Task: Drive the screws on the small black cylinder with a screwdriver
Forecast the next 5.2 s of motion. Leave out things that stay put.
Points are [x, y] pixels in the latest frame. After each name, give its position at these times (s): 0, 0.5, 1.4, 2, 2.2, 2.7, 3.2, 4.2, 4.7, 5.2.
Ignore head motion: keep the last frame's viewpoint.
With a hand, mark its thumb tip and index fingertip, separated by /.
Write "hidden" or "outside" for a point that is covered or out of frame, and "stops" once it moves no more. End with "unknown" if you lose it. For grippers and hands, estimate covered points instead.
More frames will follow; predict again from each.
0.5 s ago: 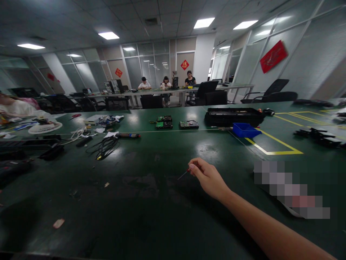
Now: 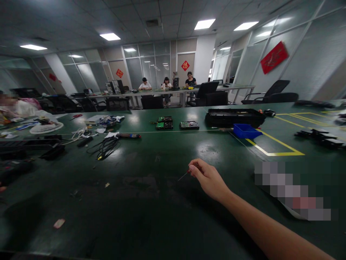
small red-handled screwdriver: [189, 171] [189, 172] [190, 173] [193, 164] [194, 162] [193, 163] stops
right hand: [191, 165]/[189, 169] [190, 166]/[187, 169] [190, 168]/[188, 168] [196, 160]/[194, 159] [198, 159]/[196, 158] [197, 161]/[194, 160] [196, 160]/[195, 163] [195, 162]/[202, 175] [196, 160]/[194, 166] [196, 161]/[195, 161]

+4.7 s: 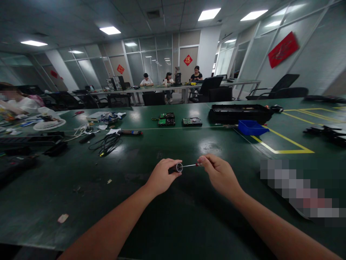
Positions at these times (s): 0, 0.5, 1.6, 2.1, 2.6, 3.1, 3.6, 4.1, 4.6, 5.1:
small black cylinder: [176, 168] [176, 168] [177, 170] [177, 170] [177, 169] [178, 169] [177, 170] [177, 171] [170, 160] [174, 171]
left hand: [180, 173]/[183, 162] [179, 173]/[183, 161] [180, 174]/[184, 161] [180, 175]/[184, 162] [179, 174]/[184, 162] [180, 174]/[185, 162] [179, 174]/[184, 163] [179, 175]/[184, 164] [175, 164]/[174, 155] [179, 172]/[181, 169]
right hand: [200, 158]/[198, 163] [200, 158]/[198, 159] [202, 155]/[198, 158] [200, 159]/[197, 158] [201, 158]/[196, 162] [204, 151]/[201, 157] [205, 153]/[200, 157] [202, 158]/[199, 160] stops

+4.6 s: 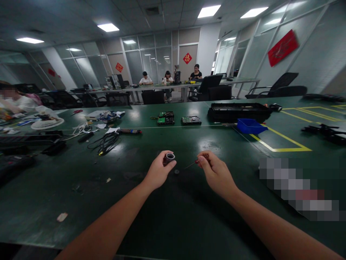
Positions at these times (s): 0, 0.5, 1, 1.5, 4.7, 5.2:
small black cylinder: [169, 158] [173, 169] [173, 170] [151, 154] hidden hidden
left hand: [174, 162]/[173, 154] [178, 171]/[180, 167] [178, 172]/[178, 170] [152, 146]/[157, 144] unknown

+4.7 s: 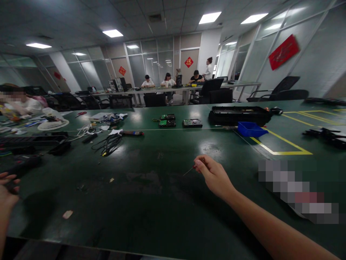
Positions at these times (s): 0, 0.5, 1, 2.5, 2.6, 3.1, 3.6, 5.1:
small red-handled screwdriver: [195, 166] [195, 166] [196, 165] [196, 161] [196, 160] [197, 160] [195, 163] [200, 159]
small black cylinder: hidden hidden [140, 147] [177, 165] stops
right hand: [197, 160]/[194, 164] [197, 161]/[194, 164] [198, 160]/[195, 162] [200, 159]/[197, 156] [201, 158]/[198, 156] [201, 158]/[199, 156] [197, 162]/[198, 164] [204, 153]/[201, 156]

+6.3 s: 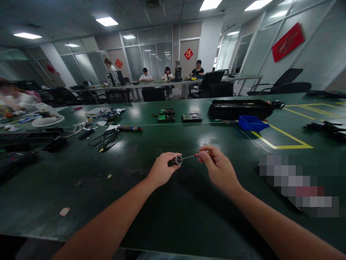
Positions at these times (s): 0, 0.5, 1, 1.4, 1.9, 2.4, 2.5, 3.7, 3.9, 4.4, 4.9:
right hand: [201, 152]/[198, 150] [195, 157]/[200, 162] [198, 154]/[195, 148] [198, 153]/[194, 153] [198, 155]/[196, 153] [199, 152]/[197, 151] [201, 149]/[197, 152] [199, 154]/[196, 156] stops

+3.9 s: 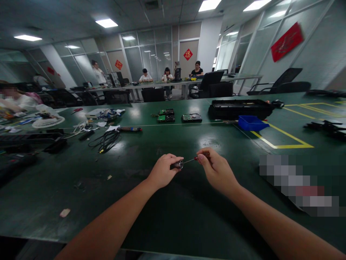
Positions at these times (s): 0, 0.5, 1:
small black cylinder: [177, 165] [177, 164] [172, 159]
left hand: [179, 169]/[184, 158] [179, 168]/[183, 158] [179, 160]/[177, 156]

